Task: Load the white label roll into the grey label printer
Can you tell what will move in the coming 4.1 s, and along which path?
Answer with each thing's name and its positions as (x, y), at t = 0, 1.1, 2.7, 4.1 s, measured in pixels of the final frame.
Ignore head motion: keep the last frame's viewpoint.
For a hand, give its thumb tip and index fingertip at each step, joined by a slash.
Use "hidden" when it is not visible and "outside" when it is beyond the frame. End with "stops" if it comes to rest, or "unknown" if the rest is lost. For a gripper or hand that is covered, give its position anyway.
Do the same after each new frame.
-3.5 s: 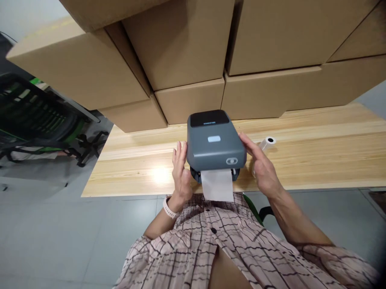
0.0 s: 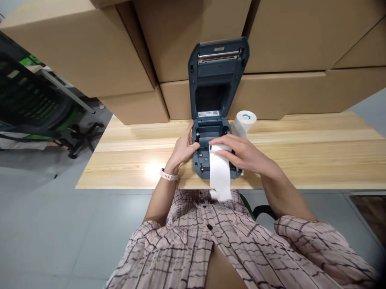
grey label printer's hinged lid: (216, 78) (216, 78) hidden (216, 144)
left hand: (197, 145)/(194, 123) (198, 145)/(194, 123) (190, 153)/(179, 138) (218, 195)/(216, 194)
right hand: (219, 152)/(210, 147) (225, 176)/(203, 163) unknown

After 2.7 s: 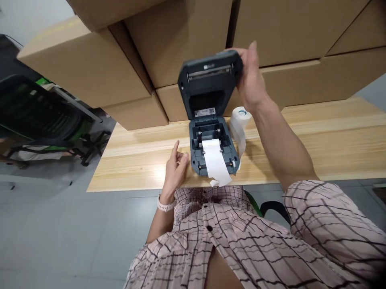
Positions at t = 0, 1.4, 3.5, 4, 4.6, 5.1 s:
grey label printer's hinged lid: hidden (212, 141) (214, 111) (205, 78) stops
small white label roll: (210, 145) hidden (210, 144) (210, 144) (252, 134) (267, 136)
left hand: (187, 152)/(178, 139) (219, 191)/(217, 191) (199, 139)/(196, 121) (195, 126)/(192, 106) (203, 135)/(193, 117) (202, 143)/(194, 119)

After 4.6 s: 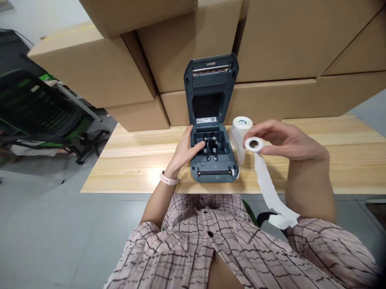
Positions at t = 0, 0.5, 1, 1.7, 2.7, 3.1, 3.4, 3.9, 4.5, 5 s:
grey label printer's hinged lid: (209, 89) (209, 89) (209, 89) (209, 89) (209, 89) (209, 89) (209, 89) (208, 88) (213, 147) (213, 148)
large white label roll: (240, 130) (240, 130) (238, 129) (210, 141) stops
small white label roll: (253, 144) (266, 146) stops
left hand: (204, 142)/(195, 123) (203, 149)/(196, 125) (197, 150)/(189, 125) (197, 149)/(188, 128) (198, 148)/(189, 128) (197, 147)/(191, 129) (201, 154)/(200, 137) (214, 191)/(221, 176) (191, 177)/(184, 161) (197, 164)/(185, 144)
right hand: (256, 151)/(248, 135) (265, 150)/(263, 137) (237, 134)/(232, 120) (204, 153)/(200, 141) (211, 189)/(201, 168) (209, 193)/(201, 169) (209, 196)/(202, 168) (255, 47)/(232, 51) (232, 162)/(220, 151) (232, 171)/(218, 158)

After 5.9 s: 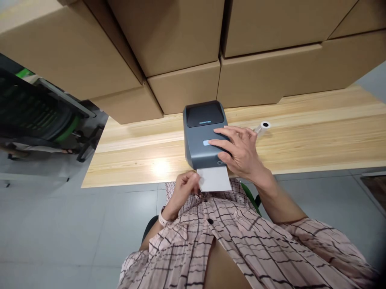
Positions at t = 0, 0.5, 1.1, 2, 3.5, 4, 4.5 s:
grey label printer's hinged lid: (207, 135) (207, 135) (207, 107) (197, 64) stops
large white label roll: (203, 129) (203, 129) (203, 129) (202, 127) (232, 113) stops
small white label roll: (263, 128) (263, 128) (263, 128) (263, 128) (263, 128) (208, 135) (203, 137)
left hand: (199, 172)/(198, 187) (185, 161)/(181, 142) (167, 131)/(176, 117) (190, 137)/(184, 116) stops
right hand: (215, 151)/(207, 143) (238, 153)/(236, 133) (233, 138)/(239, 94) (198, 109)/(196, 97) (264, 127)/(257, 111) (207, 141)/(197, 132) (199, 147)/(194, 136)

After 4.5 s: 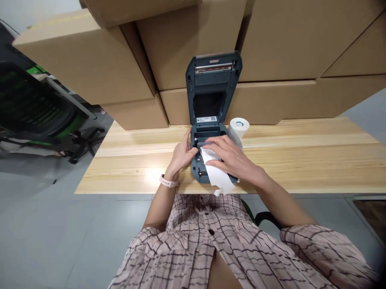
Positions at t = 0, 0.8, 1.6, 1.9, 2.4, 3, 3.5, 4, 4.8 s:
grey label printer's hinged lid: (212, 87) (212, 87) (212, 87) (212, 87) (212, 87) (212, 87) (216, 96) (213, 149) (214, 149)
left hand: (195, 149)/(191, 128) (199, 147)/(193, 129) (199, 145)/(194, 129) (199, 144)/(198, 131) (199, 145)/(212, 148) (198, 149)/(210, 150) (210, 185)/(219, 181) (202, 164)/(186, 142) (215, 191)/(219, 190)
right hand: (205, 162)/(200, 150) (206, 166)/(205, 165) (204, 171)/(204, 167) (206, 174)/(204, 167) (207, 175)/(204, 165) (218, 187)/(208, 180) (270, 53)/(227, 64) (231, 166)/(219, 152) (226, 167)/(216, 156)

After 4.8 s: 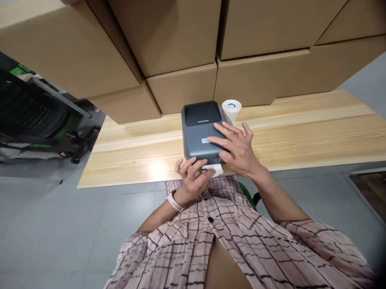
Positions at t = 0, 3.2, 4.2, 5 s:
large white label roll: (230, 112) (204, 123) (201, 127) (201, 127)
left hand: (208, 173)/(212, 171) (189, 132)/(180, 115) (188, 132)/(185, 118) (190, 141)/(192, 127)
right hand: (217, 149)/(207, 139) (205, 136)/(194, 122) (204, 166)/(196, 155) (203, 173)/(197, 158)

